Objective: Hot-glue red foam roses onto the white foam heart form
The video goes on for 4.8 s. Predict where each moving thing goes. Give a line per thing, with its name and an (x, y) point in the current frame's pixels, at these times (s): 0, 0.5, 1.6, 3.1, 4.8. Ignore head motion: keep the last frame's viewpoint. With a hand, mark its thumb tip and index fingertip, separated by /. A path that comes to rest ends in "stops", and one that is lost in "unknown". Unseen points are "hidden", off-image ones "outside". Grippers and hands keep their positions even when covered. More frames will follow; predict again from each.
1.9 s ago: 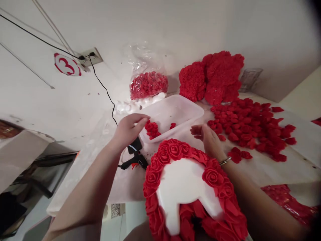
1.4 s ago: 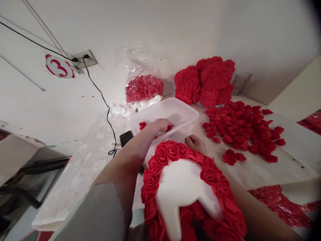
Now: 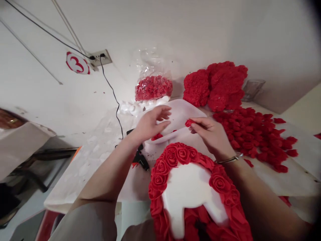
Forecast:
black hot glue gun: (140, 159) (140, 159) (164, 115) (169, 115) hidden
red foam rose: (190, 123) (197, 131) (210, 147) (208, 149) (234, 153)
left hand: (167, 123)/(168, 112) (138, 167)/(135, 161) (160, 125)/(151, 121) (159, 125)/(151, 118) unknown
right hand: (190, 125)/(189, 121) (196, 132)/(197, 132) (209, 143)/(212, 144) (210, 143)/(211, 143) (228, 148)/(235, 145)

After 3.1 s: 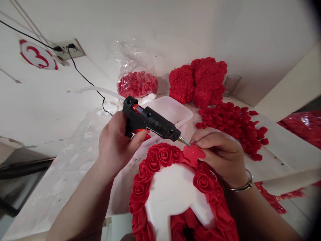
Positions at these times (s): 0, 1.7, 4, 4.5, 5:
black hot glue gun: (148, 120) hidden (116, 166) stops
red foam rose: (194, 153) (220, 156) (197, 156) (202, 165) (205, 178)
right hand: (195, 147)/(196, 149) (214, 153)/(221, 150) unknown

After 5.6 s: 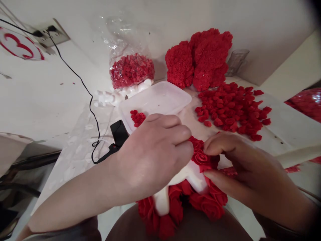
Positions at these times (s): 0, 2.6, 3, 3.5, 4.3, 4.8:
black hot glue gun: (110, 151) (110, 151) (110, 151) (110, 151) (110, 151) (106, 159)
red foam rose: (200, 158) (187, 152) stops
red foam rose: hidden (154, 110) (164, 102) (169, 107) (193, 109) (191, 119)
left hand: (191, 150)/(183, 154) (159, 112)/(158, 110) (164, 106)/(166, 100) (157, 112)/(163, 95) (104, 140)/(107, 135) (113, 162)/(112, 159)
right hand: (209, 165)/(211, 161) (185, 125)/(184, 131) (171, 111)/(172, 100) (171, 109)/(168, 106) (192, 108)/(193, 108) (189, 119)/(192, 117)

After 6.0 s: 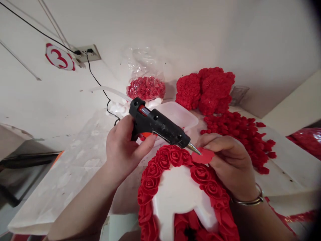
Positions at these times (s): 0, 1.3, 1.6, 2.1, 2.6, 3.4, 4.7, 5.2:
black hot glue gun: (156, 125) (157, 123) (157, 123) (134, 116) (95, 146) (112, 163) hidden hidden
red foam rose: (203, 156) (204, 154) (205, 154) (220, 153) (236, 158) (217, 160) (201, 150) (190, 152)
left hand: (152, 133)/(140, 131) (147, 131)/(136, 135) (146, 131)/(134, 135) (136, 129)/(121, 120) (96, 157)/(95, 151) (108, 166)/(103, 160) (196, 150)/(190, 159) (181, 151)/(184, 154)
right hand: (202, 152)/(205, 155) (204, 151)/(209, 152) (205, 151)/(210, 151) (217, 148)/(227, 151) (236, 158)/(243, 155) (214, 159)/(219, 155) (200, 153)/(200, 148) (198, 175)/(190, 173)

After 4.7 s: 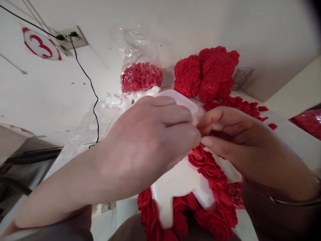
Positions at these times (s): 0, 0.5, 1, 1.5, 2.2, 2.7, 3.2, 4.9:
red foam rose: (199, 137) (187, 140) (191, 149) (195, 154) (191, 147) (192, 148) (186, 155) (186, 155)
left hand: (192, 138)/(187, 148) (177, 139)/(180, 143) (181, 148)/(184, 155) (189, 152)/(186, 159) (187, 150)/(183, 157) (187, 153)/(184, 153) (158, 148)/(171, 144) (157, 124)/(155, 120)
right hand: (197, 141)/(198, 136) (196, 163)/(187, 161) (207, 164)/(200, 160) (206, 162)/(203, 162) (195, 157)/(199, 157) (197, 157)/(195, 148) (248, 175)/(210, 137) (215, 137)/(202, 140)

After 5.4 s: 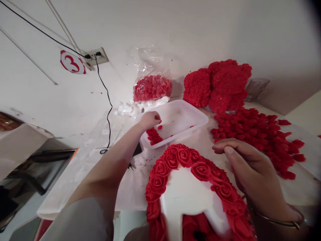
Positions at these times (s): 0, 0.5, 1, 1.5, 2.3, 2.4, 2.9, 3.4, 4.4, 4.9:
black hot glue gun: (116, 161) (116, 161) (116, 161) (116, 161) (120, 162) (121, 161) (97, 143) (149, 122) (160, 126) (159, 126)
red foam rose: (159, 120) (201, 124) (205, 127) (207, 139) (220, 143) (222, 144) (229, 146) (222, 157) (216, 156) (216, 157)
left hand: (162, 120)/(160, 118) (208, 121)/(198, 123) (192, 126)/(190, 113) (202, 140)/(205, 136) (117, 171)/(117, 157) (120, 169)/(117, 161) (100, 149)/(97, 151) (149, 134)/(137, 129) (150, 135)/(142, 131) (149, 134)/(137, 135)
right hand: (223, 146)/(216, 149) (187, 143)/(197, 119) (203, 133)/(204, 119) (208, 141)/(213, 123) unknown

